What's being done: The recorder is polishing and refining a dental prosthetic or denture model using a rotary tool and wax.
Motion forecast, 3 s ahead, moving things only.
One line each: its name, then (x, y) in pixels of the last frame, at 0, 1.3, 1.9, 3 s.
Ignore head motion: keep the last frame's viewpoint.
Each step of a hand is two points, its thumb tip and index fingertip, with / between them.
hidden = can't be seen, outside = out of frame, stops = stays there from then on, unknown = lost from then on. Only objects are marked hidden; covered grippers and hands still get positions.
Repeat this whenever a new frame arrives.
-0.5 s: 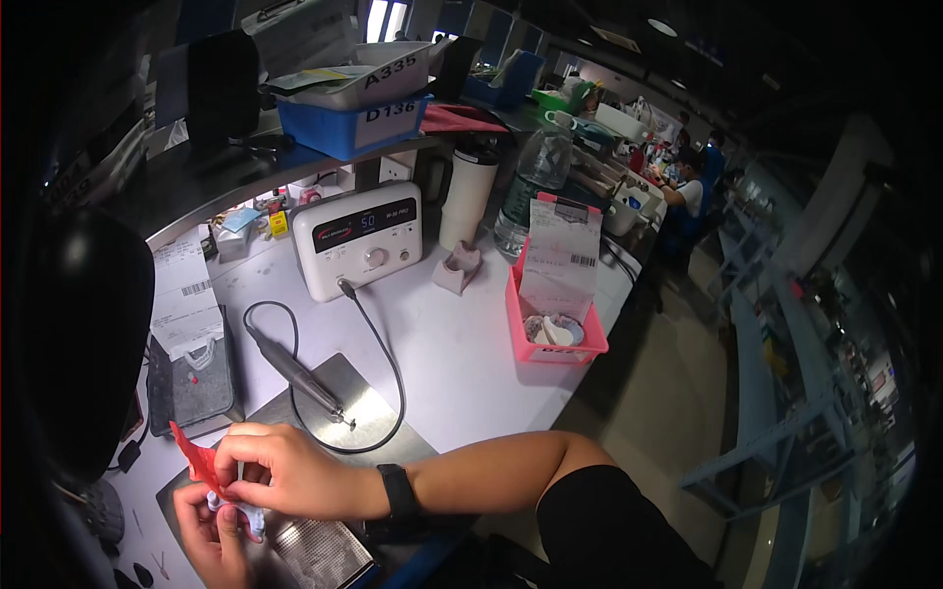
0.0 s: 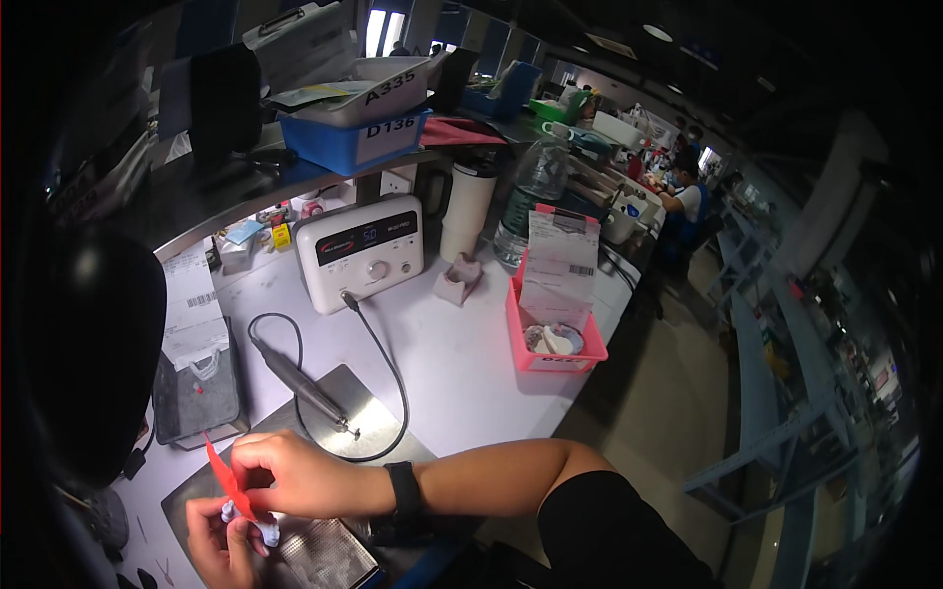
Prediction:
pale blue dental model: (253, 523) (280, 537) (295, 549) (265, 536)
left hand: (234, 512)/(227, 504) (253, 528)/(245, 513) (266, 539)/(254, 520) (236, 519)/(234, 501)
right hand: (246, 503)/(249, 491) (256, 510)/(278, 494) (251, 509)/(299, 498) (251, 487)/(223, 426)

